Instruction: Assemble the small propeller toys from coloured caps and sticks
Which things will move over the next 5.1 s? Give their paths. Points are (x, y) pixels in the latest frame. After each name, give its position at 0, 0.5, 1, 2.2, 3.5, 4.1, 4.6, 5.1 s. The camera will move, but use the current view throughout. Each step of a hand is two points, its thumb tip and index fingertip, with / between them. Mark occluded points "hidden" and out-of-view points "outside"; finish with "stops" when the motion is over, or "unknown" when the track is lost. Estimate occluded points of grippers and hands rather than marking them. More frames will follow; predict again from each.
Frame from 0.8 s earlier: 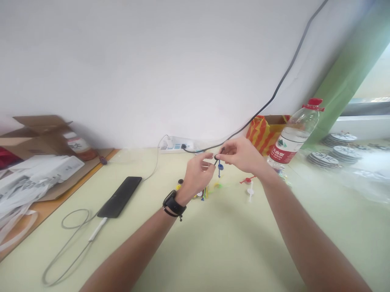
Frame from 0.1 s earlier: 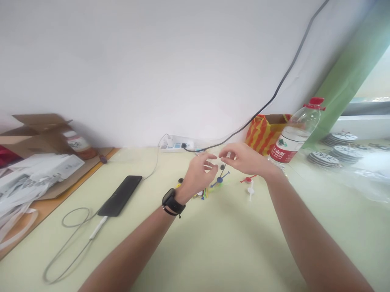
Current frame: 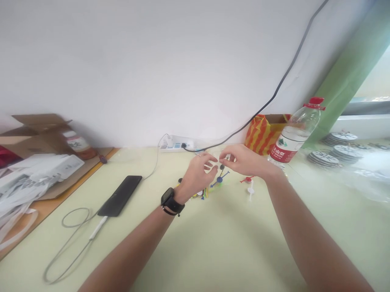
clear plastic bag of coloured caps and sticks: (219, 176) (220, 178) (225, 149) (222, 166) (223, 182) (221, 178) (225, 178) (225, 177)
white cap with stick: (250, 191) (250, 191) (250, 191) (250, 191) (238, 175) (243, 147) (226, 175) (227, 175)
red cap with stick: (247, 179) (247, 179) (247, 179) (247, 179) (246, 176) (254, 144) (241, 156) (245, 140)
left hand: (218, 167)/(221, 164) (218, 168)/(220, 168) (215, 156)/(205, 135) (228, 178)/(224, 163) (232, 186)/(230, 180) (224, 192)/(225, 177) (232, 192)/(232, 177) (232, 191)/(230, 177)
right hand: (223, 161)/(222, 165) (226, 172)/(232, 176) (235, 150)/(236, 154) (224, 153)/(225, 158) (245, 177)/(245, 177) (250, 145)/(252, 149) (235, 160)/(238, 166) (238, 142)/(241, 145)

